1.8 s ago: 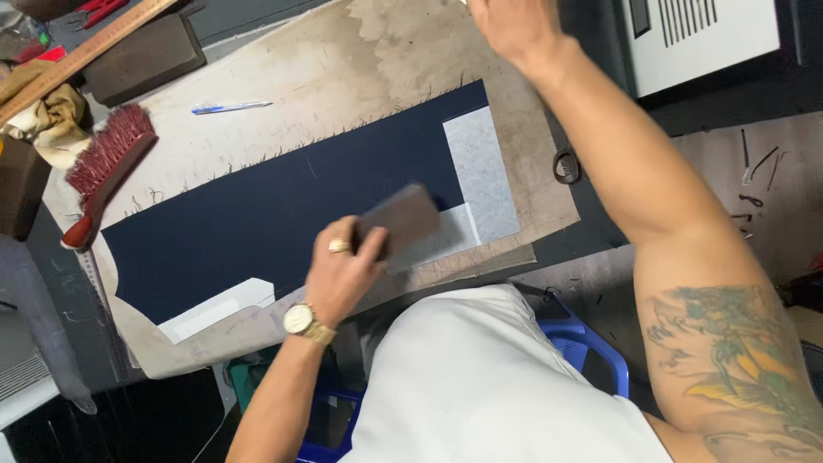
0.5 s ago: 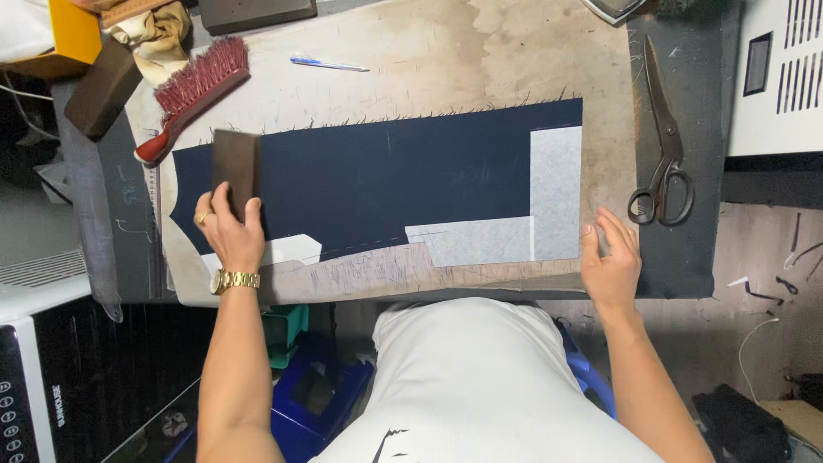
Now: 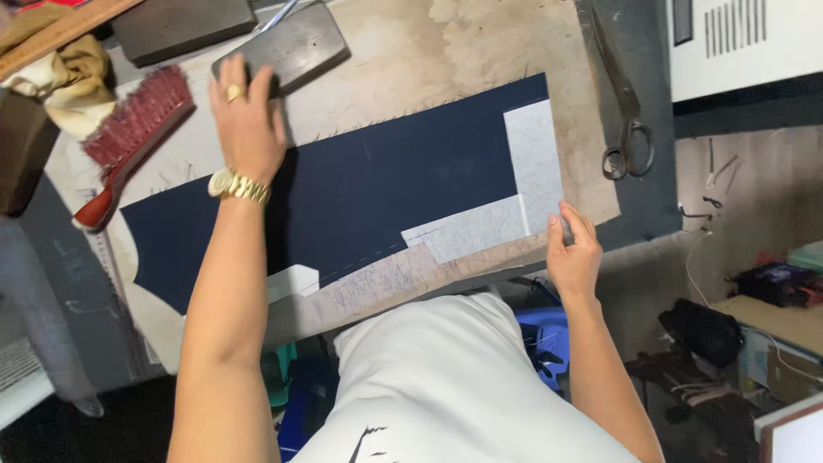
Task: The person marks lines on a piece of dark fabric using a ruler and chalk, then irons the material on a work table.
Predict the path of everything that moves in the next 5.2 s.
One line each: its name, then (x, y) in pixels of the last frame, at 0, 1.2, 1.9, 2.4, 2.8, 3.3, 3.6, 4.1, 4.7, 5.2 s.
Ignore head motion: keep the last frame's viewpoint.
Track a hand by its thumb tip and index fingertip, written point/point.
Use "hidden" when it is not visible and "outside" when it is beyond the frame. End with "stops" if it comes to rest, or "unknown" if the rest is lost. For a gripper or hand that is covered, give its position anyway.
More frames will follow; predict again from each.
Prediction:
dark navy fabric panel: (354, 195) (354, 195) (362, 212) (366, 208) (350, 222) stops
wooden ruler: (62, 35) (62, 35) (62, 35) (62, 35) (62, 35) (62, 35) (62, 35) (62, 35) outside outside
pink tailor's chalk: hidden hidden hidden hidden hidden hidden hidden hidden (251, 149) (498, 251)
red hand brush: (135, 141) (135, 141) (135, 141) (135, 141) (135, 141) (135, 141) (114, 139) (102, 146) (154, 125) (154, 125)
left hand: (270, 105)/(269, 76) (180, 312)/(151, 305) (222, 272)/(186, 260) (200, 292)/(170, 284) (132, 316)/(122, 308) (83, 293)/(66, 290) (43, 189)/(36, 182) (58, 146)/(55, 140) (103, 10)/outside (134, 58)/(122, 47)
right hand: (553, 220)/(557, 208) (478, 181)/(484, 164) (492, 201)/(500, 175) (503, 199)/(511, 179) (469, 171)/(472, 164) (220, 164)/(206, 159) (95, 118)/(90, 111) outside (253, 146)/(254, 146) (493, 247)/(489, 252)

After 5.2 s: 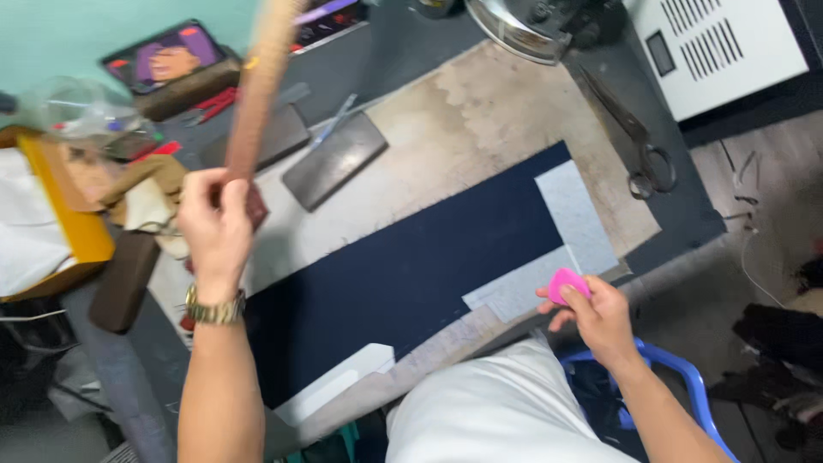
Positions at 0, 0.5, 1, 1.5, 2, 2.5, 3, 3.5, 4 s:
wooden ruler: (257, 96) (499, 288) (496, 276) (468, 234) (477, 218) stops
pink tailor's chalk: (567, 287) (590, 238) (594, 208) (610, 141) (607, 134) (596, 137) stops
left hand: (245, 183)/(237, 176) (521, 283)/(513, 286) (504, 278)/(489, 285) (458, 241)/(445, 256) (468, 225)/(457, 239) stops
right hand: (561, 284)/(558, 289) (581, 237)/(584, 242) (586, 208)/(588, 210) (605, 144)/(603, 142) (605, 138)/(596, 138) stops

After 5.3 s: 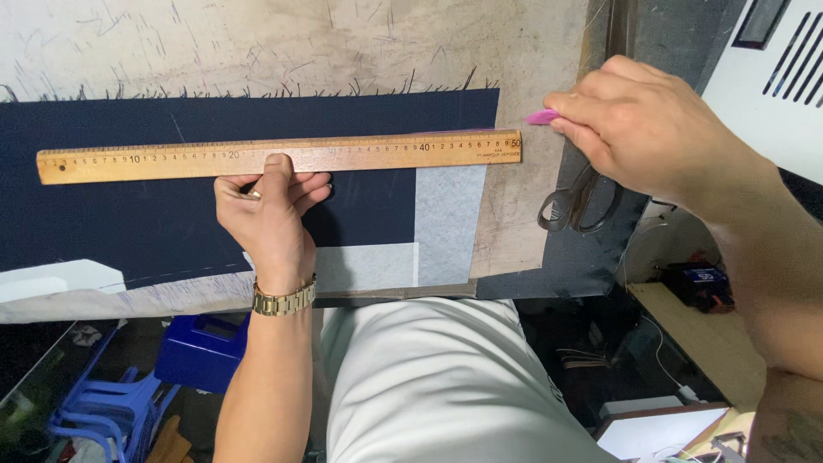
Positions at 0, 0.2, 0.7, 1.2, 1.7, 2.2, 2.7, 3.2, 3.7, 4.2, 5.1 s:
wooden ruler: (283, 157) (285, 156) (286, 158) (285, 161) (295, 158) (294, 155) (282, 158) (267, 155) (265, 157) (248, 153) (231, 155)
pink tailor's chalk: (543, 117) (467, 120) (504, 127) (436, 134) (435, 131) (437, 129) (436, 131) (432, 130) (380, 134) (379, 132) (308, 133)
left hand: (274, 154)/(255, 176) (275, 157)/(257, 177) (277, 156)/(258, 177) (279, 161)/(261, 181) (281, 159)/(263, 177) (284, 157)/(265, 175) (269, 158)/(251, 170) (257, 155)/(239, 169) (256, 156)/(244, 169) (240, 154)/(228, 167) (226, 155)/(214, 164)
right hand: (548, 127)/(539, 115) (481, 131)/(462, 121) (512, 136)/(505, 124) (450, 141)/(445, 130) (449, 133)/(445, 130) (451, 132)/(445, 126) (450, 135)/(446, 127) (446, 134)/(444, 127) (394, 139)/(378, 125) (392, 140)/(380, 125) (321, 142)/(311, 127)

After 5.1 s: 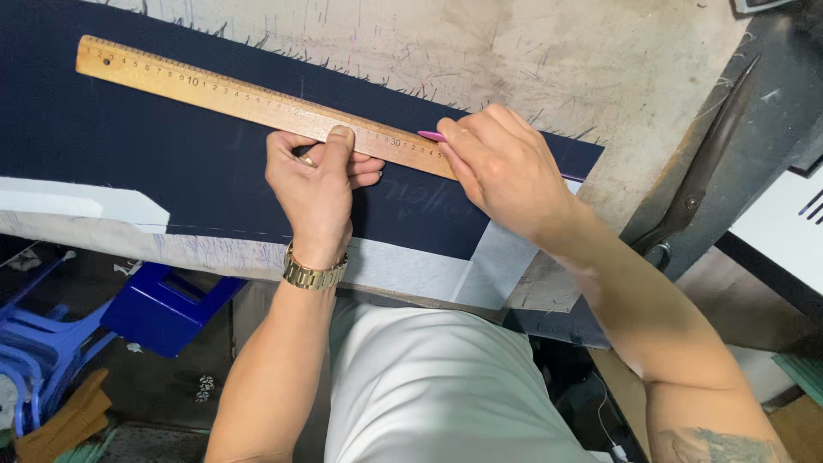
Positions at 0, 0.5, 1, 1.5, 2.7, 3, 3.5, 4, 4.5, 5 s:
wooden ruler: (345, 131) (312, 124) (299, 118) (288, 120) (219, 97) (186, 90) (160, 80) (128, 80) (25, 71) outside
pink tailor's chalk: (432, 135) (431, 136) (419, 132) (364, 116) (288, 93) (282, 93) (281, 93) (228, 81) (209, 74) (195, 70)
left hand: (343, 130)/(322, 135) (319, 124)/(301, 128) (307, 118)/(290, 123) (305, 118)/(288, 122) (272, 101)/(249, 115) (247, 94)/(223, 108) (214, 86)/(189, 95) (210, 83)/(186, 99) (171, 80)/(167, 86) (140, 62)/(123, 73)
right hand: (443, 147)/(436, 130) (442, 145)/(438, 132) (433, 142)/(428, 128) (380, 125)/(377, 109) (313, 102)/(309, 88) (313, 103)/(308, 90) (313, 105)/(310, 93) (266, 96)/(262, 77) (251, 89)/(246, 69) (242, 86)/(233, 71)

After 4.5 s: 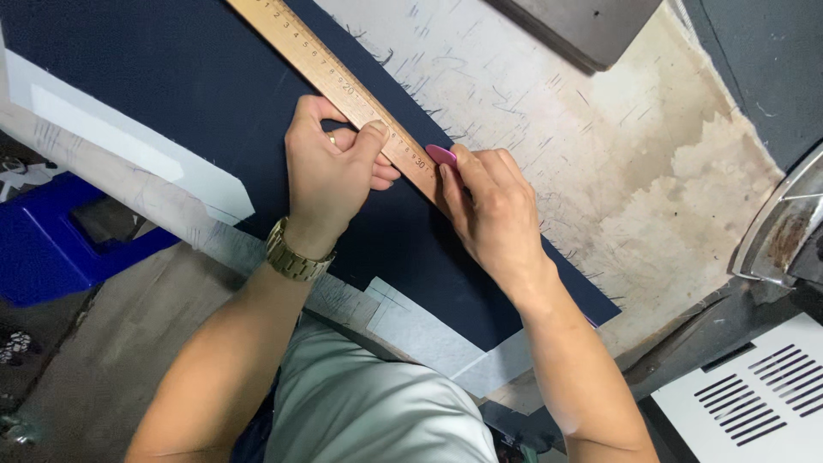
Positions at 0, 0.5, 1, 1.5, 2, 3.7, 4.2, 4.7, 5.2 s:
dark navy fabric panel: (276, 141) (276, 141) (276, 141) (276, 141) (276, 141) (251, 292) (365, 181) (316, 149) (440, 296)
wooden ruler: (383, 129) (352, 101) (344, 90) (127, 143) outside outside outside outside outside
pink tailor's chalk: (441, 156) (442, 153) (374, 88) (639, 322) (546, 401) (543, 404) (543, 404) (543, 404) (536, 395)
left hand: (376, 125)/(357, 119) (352, 92)/(322, 87) (348, 92)/(317, 90) (117, 169)/(119, 136) outside unknown
right hand: (441, 168)/(446, 152) (445, 168)/(441, 151) (382, 107)/(377, 87) (634, 317)/(632, 313) (539, 398)/(550, 396) outside (590, 303)/(634, 312) (442, 274)/(479, 271) (535, 385)/(547, 387)

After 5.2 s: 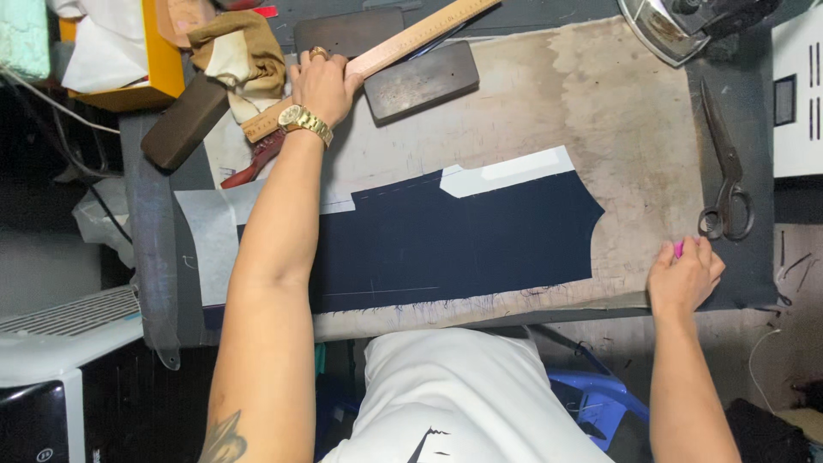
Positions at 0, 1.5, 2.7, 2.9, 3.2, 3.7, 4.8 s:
wooden ruler: (373, 60) (510, 317) (514, 290) (513, 289) (513, 289) (512, 289) (534, 290)
pink tailor's chalk: (678, 250) (596, 199) (577, 213) (573, 211) (569, 203) (536, 242) (585, 227)
left hand: (358, 72)/(342, 67) (531, 316)/(518, 320) (527, 291)/(518, 298) (525, 290)/(517, 297) (524, 290)/(516, 297) (524, 290)/(517, 297) (547, 292)/(541, 301)
right hand: (666, 243)/(677, 237) (593, 208)/(601, 211) (581, 215)/(582, 215) (575, 211)/(579, 213) (572, 204)/(568, 197) (544, 242)/(535, 229) (596, 228)/(586, 216)

